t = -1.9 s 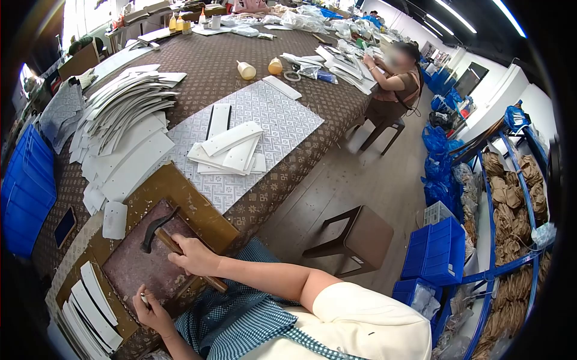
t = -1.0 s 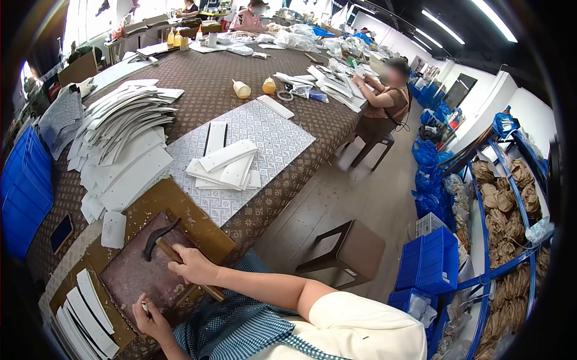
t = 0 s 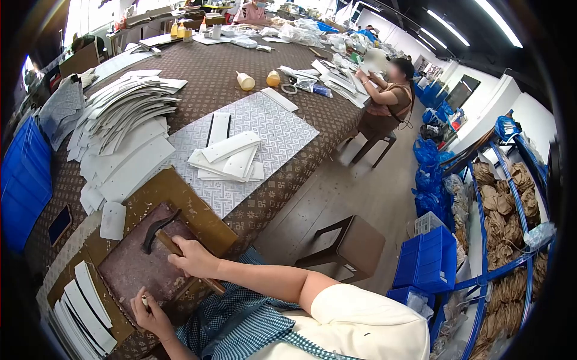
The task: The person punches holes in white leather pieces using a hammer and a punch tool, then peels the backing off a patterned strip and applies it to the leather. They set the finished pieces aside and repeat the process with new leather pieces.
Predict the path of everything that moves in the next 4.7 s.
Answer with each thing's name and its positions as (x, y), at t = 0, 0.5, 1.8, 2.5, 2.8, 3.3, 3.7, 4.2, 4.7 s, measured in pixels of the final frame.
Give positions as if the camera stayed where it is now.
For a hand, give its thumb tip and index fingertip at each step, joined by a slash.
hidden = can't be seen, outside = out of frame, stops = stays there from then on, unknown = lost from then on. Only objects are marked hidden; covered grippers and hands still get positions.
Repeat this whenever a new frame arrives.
wooden-handled hammer: (170, 244) (170, 245) (177, 244) (178, 247) (180, 242) (229, 230) (192, 234) (166, 240) (166, 240)
white-wrapped hole punch: (145, 301) (146, 301) (118, 316) (76, 322) (71, 313) (134, 250) (132, 247) (114, 274) (121, 264)
white leather piece with black edges: (88, 317) (88, 317) (88, 317) (84, 313) (71, 304) (153, 255) (158, 253) (152, 258) (153, 256)
left hand: (145, 294)/(142, 288) (146, 294)/(143, 289) (116, 307)/(110, 304) (86, 318)/(77, 324) (73, 311)/(70, 316) (143, 255)/(139, 248) (138, 250)/(135, 246) (121, 273)/(119, 271) (126, 262)/(124, 260)
right hand: (170, 258)/(173, 249) (170, 259)/(171, 251) (178, 261)/(172, 247) (178, 262)/(173, 247) (178, 258)/(175, 245) (223, 243)/(219, 230) (186, 248)/(188, 247) (162, 252)/(163, 249) (162, 251)/(165, 251)

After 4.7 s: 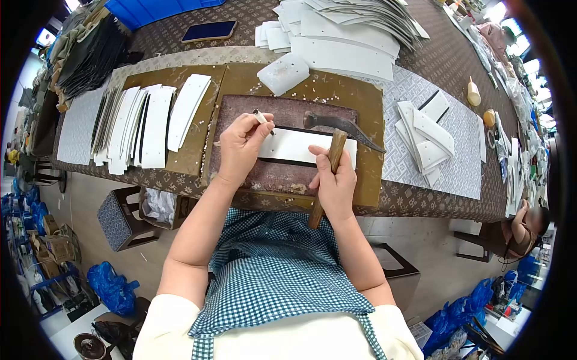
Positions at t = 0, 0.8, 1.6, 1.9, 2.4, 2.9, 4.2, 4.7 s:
wooden-handled hammer: (335, 150) (332, 152) (308, 121) outside (336, 129) (324, 142) (320, 143) (302, 134)
white-wrapped hole punch: (262, 120) (264, 120) (272, 122) (274, 120) (275, 120) (260, 113) (265, 138) (271, 140)
white leather piece with black edges: (305, 147) (300, 148) (285, 152) (279, 153) (275, 155) (296, 150) (299, 151) (283, 155)
left hand: (270, 124)/(269, 119) (271, 125)/(270, 121) (275, 129)/(271, 126) (276, 129)/(271, 125) (276, 130)/(276, 122) (270, 120)/(263, 122) (272, 145)/(270, 139) (273, 146)/(269, 143)
right hand: (321, 155)/(321, 154) (318, 155)/(320, 159) (311, 138)/(322, 132) outside/(338, 2) (321, 135)/(324, 139) (312, 144)/(313, 149) (305, 145)/(307, 151) (298, 151)/(312, 143)

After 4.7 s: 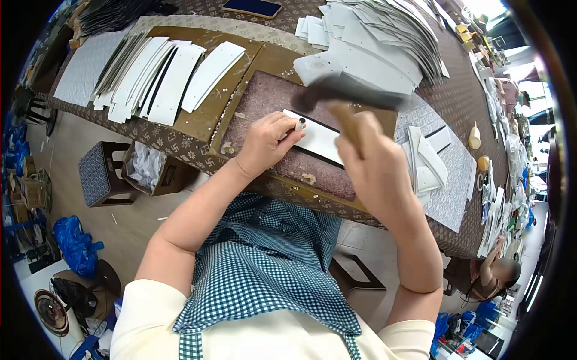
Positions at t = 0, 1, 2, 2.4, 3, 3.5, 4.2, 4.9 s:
wooden-handled hammer: (350, 126) (378, 168) (386, 173) (387, 174) (418, 165) (415, 174) (384, 181) (382, 181)
white-wrapped hole punch: (300, 125) (298, 123) (367, 135) (371, 137) (371, 142) (371, 140) (364, 133) (362, 149)
left hand: (300, 132)/(297, 127) (303, 133)/(300, 124) (369, 145)/(368, 140) (371, 147)/(371, 141) (369, 148)/(370, 142) (370, 149)/(368, 142) (368, 143)/(364, 139) (362, 159)/(365, 153)
right hand: (342, 140)/(356, 137) (371, 163)/(367, 164) (380, 168)/(374, 167) (378, 170)/(374, 170) (412, 174)/(417, 177) (405, 178)/(408, 179) (377, 176)/(371, 176) (375, 176)/(371, 177)

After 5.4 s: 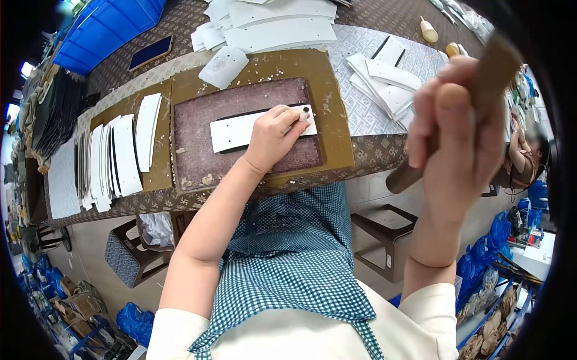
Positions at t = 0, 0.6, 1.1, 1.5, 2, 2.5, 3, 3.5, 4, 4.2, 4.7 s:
wooden-handled hammer: (482, 85) (487, 79) (338, 121) (339, 124) (361, 128) (358, 127) stops
white-wrapped hole punch: (304, 115) (305, 114) (303, 116) (257, 110) (238, 128) (355, 30) (132, 145) hidden hidden hidden (154, 309)
white leather piece with black edges: (261, 129) (265, 127) (261, 126) (264, 128) (263, 137) (398, 63) stops
white leather piece: (147, 131) (147, 131) (147, 131) (147, 131) (147, 131) (147, 131) (143, 128) (153, 108) (146, 97) (187, 76) (272, 135)
left hand: (304, 122)/(302, 117) (303, 123)/(303, 116) (304, 125)/(305, 118) (268, 110)/(276, 105) (250, 140)/(241, 128) (376, 30)/(368, 34) (142, 139)/(129, 134) (152, 123)/(148, 122) (138, 108)/(139, 111) (178, 93)/(178, 95) (246, 181)/(252, 169)
right hand: (442, 87)/(422, 71) (453, 77)/(435, 62) (328, 120)/(322, 120) (329, 123)/(322, 125) (352, 126)/(347, 129) (348, 126)/(344, 128) (344, 126)/(341, 126) (347, 124)/(342, 130) (346, 123)/(344, 126) (346, 124)/(342, 128) (344, 124)/(339, 130)

